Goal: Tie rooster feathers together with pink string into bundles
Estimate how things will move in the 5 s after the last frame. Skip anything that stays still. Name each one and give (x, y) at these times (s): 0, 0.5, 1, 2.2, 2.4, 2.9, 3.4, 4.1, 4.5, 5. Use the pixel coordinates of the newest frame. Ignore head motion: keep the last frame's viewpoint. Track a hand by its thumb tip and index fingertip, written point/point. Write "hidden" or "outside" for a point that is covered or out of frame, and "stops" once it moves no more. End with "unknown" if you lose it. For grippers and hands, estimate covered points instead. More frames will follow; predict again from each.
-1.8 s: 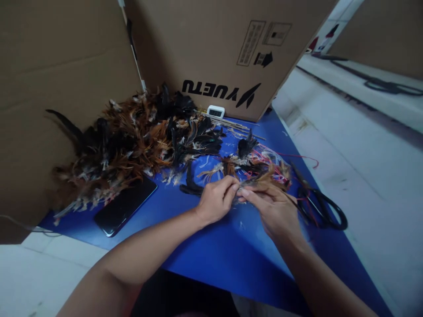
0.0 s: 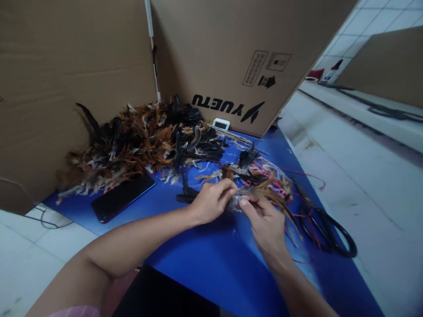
long black feather bunch: (188, 194) (186, 189) (184, 193) (181, 184) (181, 181) (183, 176) (190, 176) stops
long brown feather bunch: (260, 194) (260, 193) (259, 192) (261, 200) (262, 201) (263, 204) (266, 212) (268, 216) (268, 216) (269, 221)
left hand: (235, 191)/(237, 195) (231, 191)/(234, 194) (231, 191)/(233, 193) (228, 193)/(230, 194) (228, 195)/(228, 196) (231, 196)/(231, 194) (235, 202)/(234, 200) stops
right hand: (241, 199)/(241, 199) (238, 200)/(236, 195) (237, 201)/(236, 196) (236, 207)/(233, 204) (234, 207)/(233, 209) (232, 208)/(233, 212) (230, 216)/(232, 219) (232, 216)/(234, 222) (230, 219)/(231, 222) (233, 213)/(235, 216)

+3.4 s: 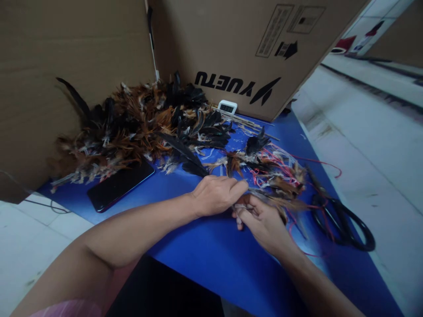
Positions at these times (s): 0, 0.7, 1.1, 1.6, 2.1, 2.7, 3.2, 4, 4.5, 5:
long black feather bunch: (191, 163) (190, 161) (191, 162) (189, 160) (190, 162) (189, 162) (189, 165) (179, 160) stops
long brown feather bunch: (274, 202) (277, 206) (277, 206) (279, 212) (281, 214) (282, 198) (273, 184) (278, 179) stops
small brown and grey feather tuft: hidden hidden hidden hidden hidden hidden hidden (221, 146) (216, 136) (226, 140)
left hand: (242, 192)/(240, 190) (242, 193)/(241, 189) (243, 194)/(242, 191) (245, 193)/(244, 189) (245, 193)/(245, 192) (239, 186)/(242, 184) (232, 176)/(235, 177) (220, 153)/(217, 160) (215, 148)/(212, 155) (224, 154)/(218, 159)
right hand: (236, 207)/(237, 210) (238, 207)/(240, 214) (235, 210)/(236, 213) (239, 204)/(241, 207) (241, 209)/(244, 213) (248, 205)/(251, 213) (237, 205)/(235, 209) (246, 185)/(242, 187) (201, 194)/(199, 194) (245, 179)/(238, 174)

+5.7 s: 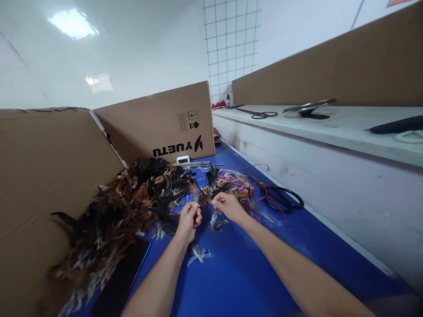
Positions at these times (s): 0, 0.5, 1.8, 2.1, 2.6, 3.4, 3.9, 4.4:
small brown and grey feather tuft: (195, 192) (194, 191) (202, 195) (197, 195) (204, 198) stops
left hand: (198, 203)/(197, 207) (199, 204)/(196, 206) (206, 207)/(204, 209) (202, 205)/(200, 207) (206, 207)/(205, 211) (209, 211)/(208, 214) (211, 213)/(210, 217) (208, 211)/(207, 214)
right hand: (214, 202)/(215, 205) (218, 196)/(219, 201) (215, 202)/(214, 205) (215, 203)/(213, 206) (213, 208)/(210, 208) (216, 206)/(213, 207) (214, 209)/(212, 209) (227, 192)/(221, 190)

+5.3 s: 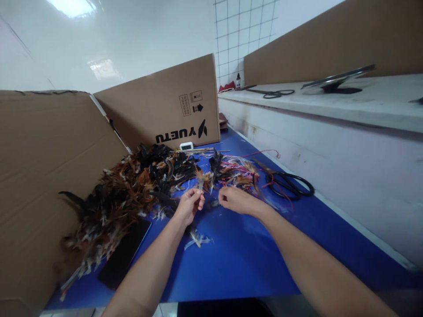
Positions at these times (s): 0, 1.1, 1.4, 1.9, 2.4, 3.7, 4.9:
left hand: (203, 191)/(202, 194) (208, 193)/(207, 197) (210, 195)/(208, 199) (210, 195)/(208, 199) (210, 195)/(207, 198) (210, 195)/(208, 199) (211, 196)/(210, 201)
right hand: (224, 202)/(222, 206) (213, 188)/(216, 188) (211, 192)/(212, 193) (212, 192)/(213, 194) (213, 194)/(212, 194) (212, 194)/(211, 194) (210, 193)/(213, 198)

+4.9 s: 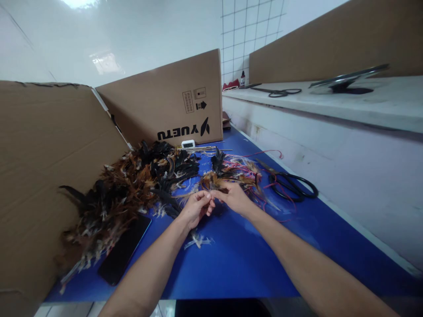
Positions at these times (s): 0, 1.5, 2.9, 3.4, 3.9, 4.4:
right hand: (212, 192)/(214, 197) (231, 185)/(230, 187) (221, 186)/(220, 186) (214, 198)/(212, 198) (215, 195)/(212, 195) (215, 194)/(213, 195)

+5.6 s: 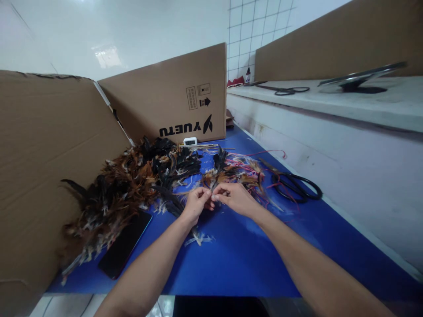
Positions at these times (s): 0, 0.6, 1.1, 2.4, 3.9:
right hand: (216, 196)/(214, 198) (216, 197)/(215, 199) (217, 196)/(215, 197) (214, 192)/(217, 190) (213, 191)/(217, 196)

